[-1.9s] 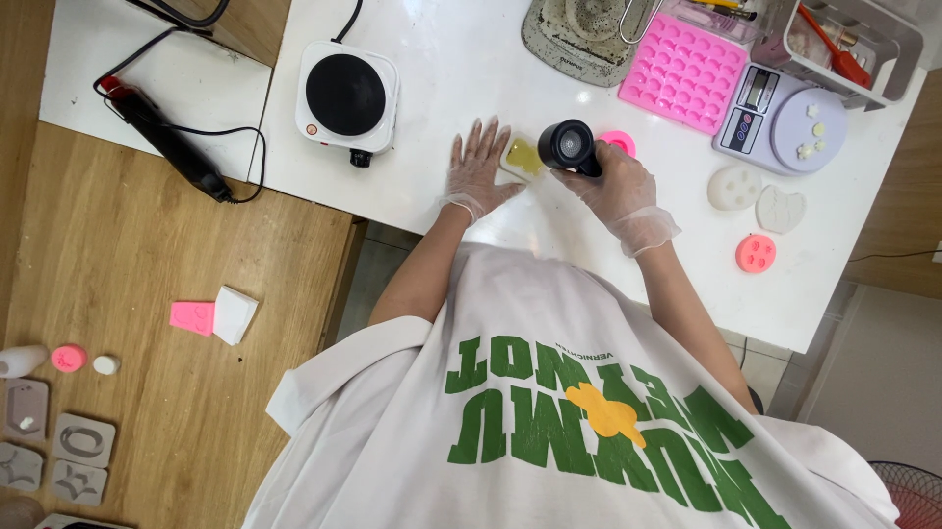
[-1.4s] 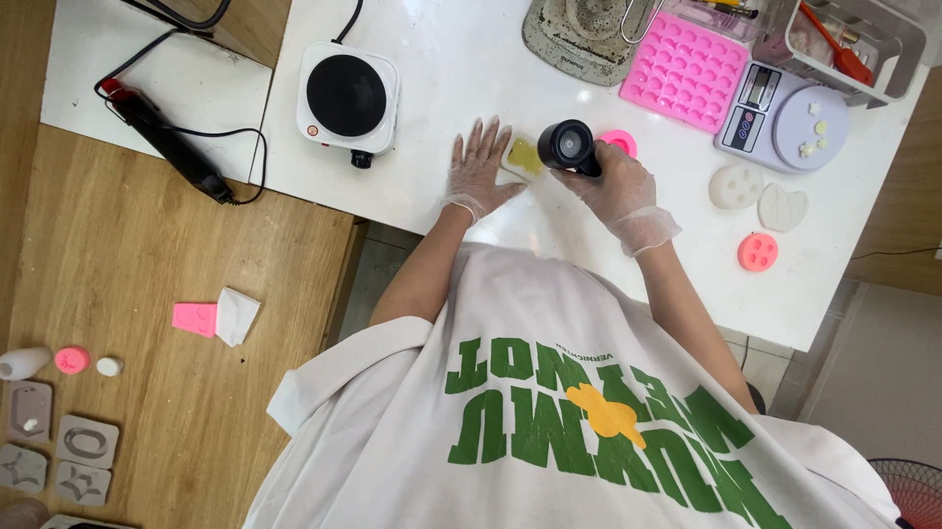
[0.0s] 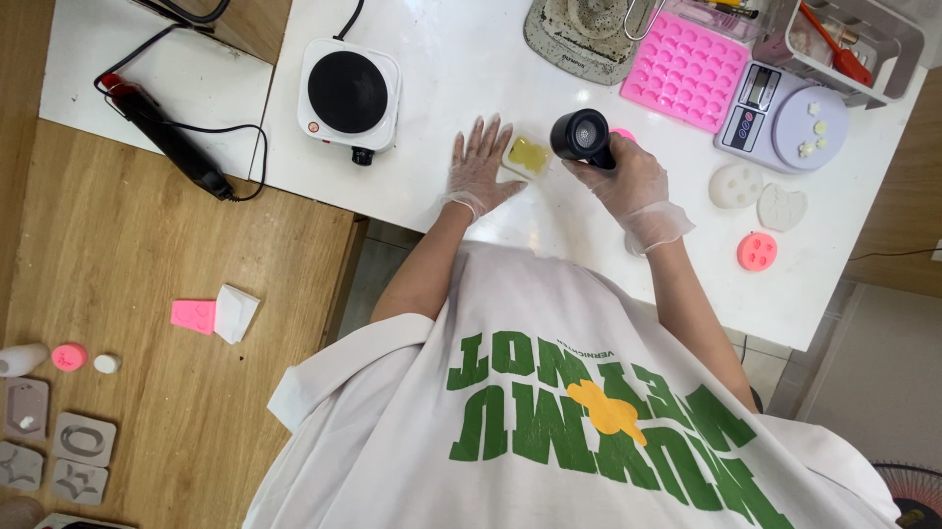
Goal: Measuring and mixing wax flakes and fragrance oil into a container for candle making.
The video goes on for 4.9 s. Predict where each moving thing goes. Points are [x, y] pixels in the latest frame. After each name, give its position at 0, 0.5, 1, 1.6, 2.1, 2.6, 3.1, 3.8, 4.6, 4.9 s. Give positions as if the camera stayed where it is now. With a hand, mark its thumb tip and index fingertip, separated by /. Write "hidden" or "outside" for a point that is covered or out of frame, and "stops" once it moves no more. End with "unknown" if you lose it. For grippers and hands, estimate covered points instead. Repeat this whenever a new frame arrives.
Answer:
black handheld fan: [584, 140] [581, 141] [579, 148] [578, 156] [579, 156] [588, 163] [604, 162] [595, 166] stops
clear rectangular mold with yellow wax: [527, 156] [527, 156] [527, 156] [525, 162] [529, 160] [535, 160] [540, 158] [541, 154] [557, 142] [554, 146]
left hand: [521, 186]/[508, 126] [522, 185]/[508, 125] [518, 189]/[507, 114] [514, 188]/[526, 133] [529, 185]/[516, 129] [534, 186]/[512, 137] [527, 189]/[517, 143] [538, 183]/[524, 130] [556, 168]/[534, 108] [548, 178]/[528, 119]
right hand: [567, 168]/[596, 161] [565, 173]/[593, 164] [566, 179]/[593, 169] [565, 187]/[591, 174] [565, 187]/[591, 176] [573, 191]/[597, 184] [586, 187]/[609, 187] [575, 192]/[601, 191] [569, 202]/[598, 179] [577, 200]/[603, 176]

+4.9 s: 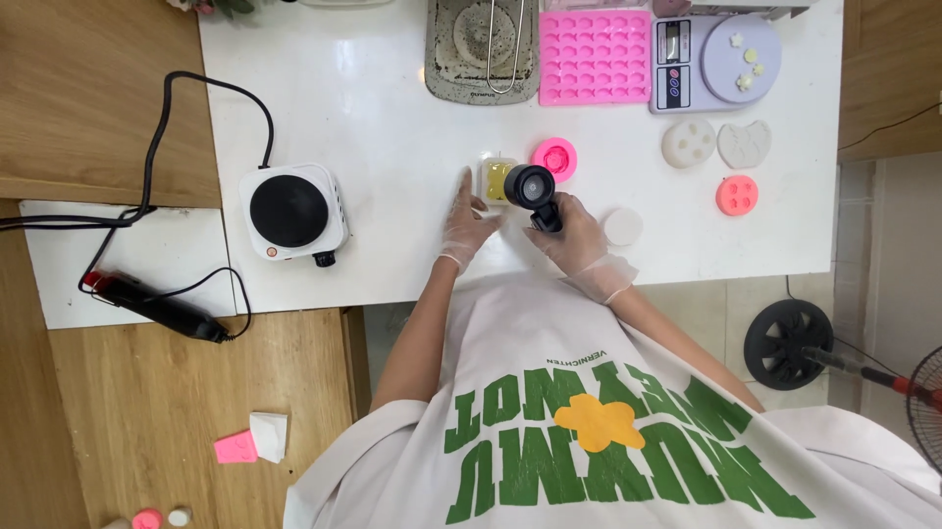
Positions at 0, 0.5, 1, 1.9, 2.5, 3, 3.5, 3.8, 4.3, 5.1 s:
black handheld fan: [533, 193] [539, 192] [542, 179] [533, 184] [539, 173] [538, 171] [537, 175] [533, 197] [519, 194] [512, 218]
left hand: [500, 218]/[464, 172] [495, 216]/[467, 171] [495, 223]/[470, 179] [494, 223]/[467, 178] [492, 222]/[466, 180] [492, 222]/[466, 180] [493, 222]/[467, 179] [492, 222]/[467, 179] [476, 182]/[488, 209] [492, 223]/[465, 184]
right hand: [528, 234]/[546, 203] [530, 235]/[550, 204] [534, 224]/[549, 191] [526, 226]/[542, 196] [532, 218]/[548, 187] [533, 219]/[547, 187] [534, 221]/[547, 190] [533, 239]/[545, 207] [522, 233]/[534, 200] [519, 254]/[528, 220]

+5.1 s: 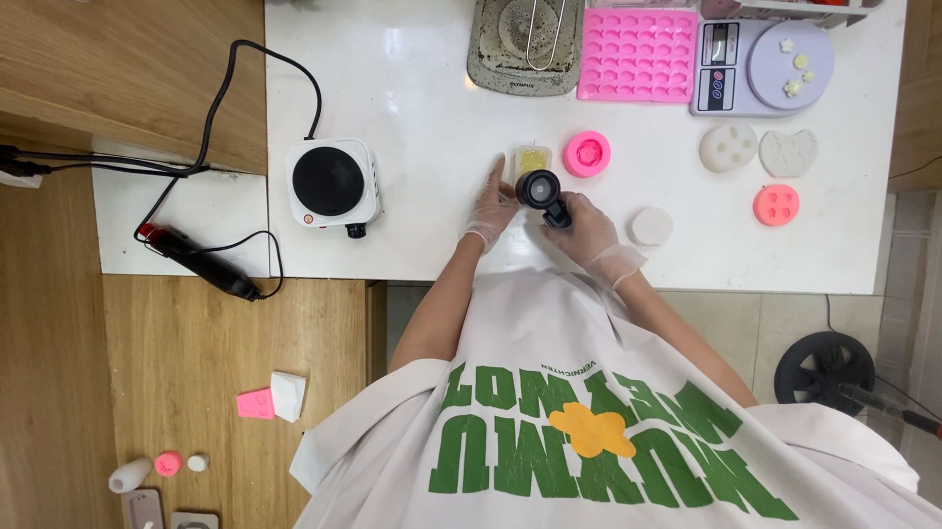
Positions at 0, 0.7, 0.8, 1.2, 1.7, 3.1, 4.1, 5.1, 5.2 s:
black handheld fan: [543, 195] [575, 176] [568, 190] [538, 182] [583, 176] [554, 198] [554, 188] [588, 207] [586, 209]
right hand: [546, 232]/[559, 199] [568, 215]/[588, 186] [562, 228]/[580, 198] [538, 221]/[554, 187] [575, 215]/[596, 185] [553, 234]/[568, 200] [551, 223]/[569, 191] [598, 193]/[570, 206] [603, 188]/[568, 207]

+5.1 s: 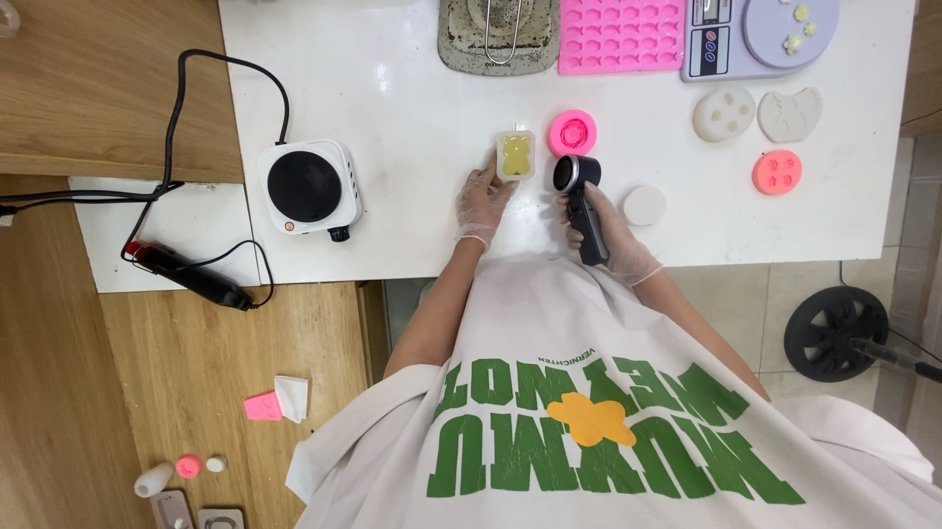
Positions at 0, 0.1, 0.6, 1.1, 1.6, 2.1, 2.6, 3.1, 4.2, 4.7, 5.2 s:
black handheld fan: [580, 198] [578, 201] [580, 195] [570, 189] [590, 157] [552, 149] [546, 148] [548, 137] [549, 147] [573, 150] [575, 143]
right hand: [589, 184]/[560, 198] [594, 179]/[559, 199] [603, 174]/[555, 192] [559, 201]/[545, 192] [577, 197]/[591, 189] [559, 191]/[573, 157] [553, 190]/[570, 154] [552, 181]/[571, 143] [559, 190]/[574, 151] [579, 192]/[598, 155] [582, 185]/[602, 146]

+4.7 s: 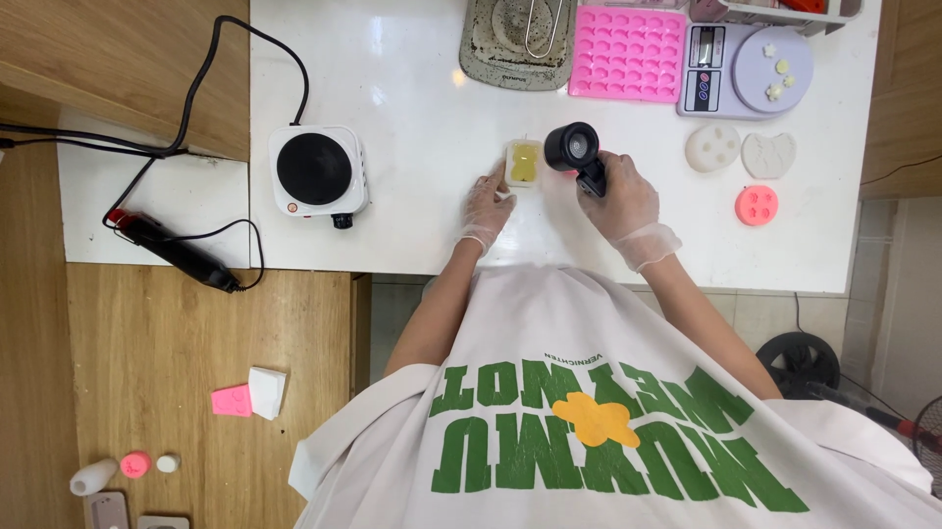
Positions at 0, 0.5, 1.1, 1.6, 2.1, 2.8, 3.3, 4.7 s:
black handheld fan: [577, 153] [579, 146] [569, 144] [567, 145] [558, 136] [570, 149] [548, 147] [561, 142]
right hand: [581, 194]/[599, 159] [584, 186]/[604, 150] [576, 182]/[596, 148] [575, 182]/[593, 149] [567, 174]/[584, 137] [582, 192]/[597, 152] [564, 187]/[576, 149] [573, 184]/[589, 146]

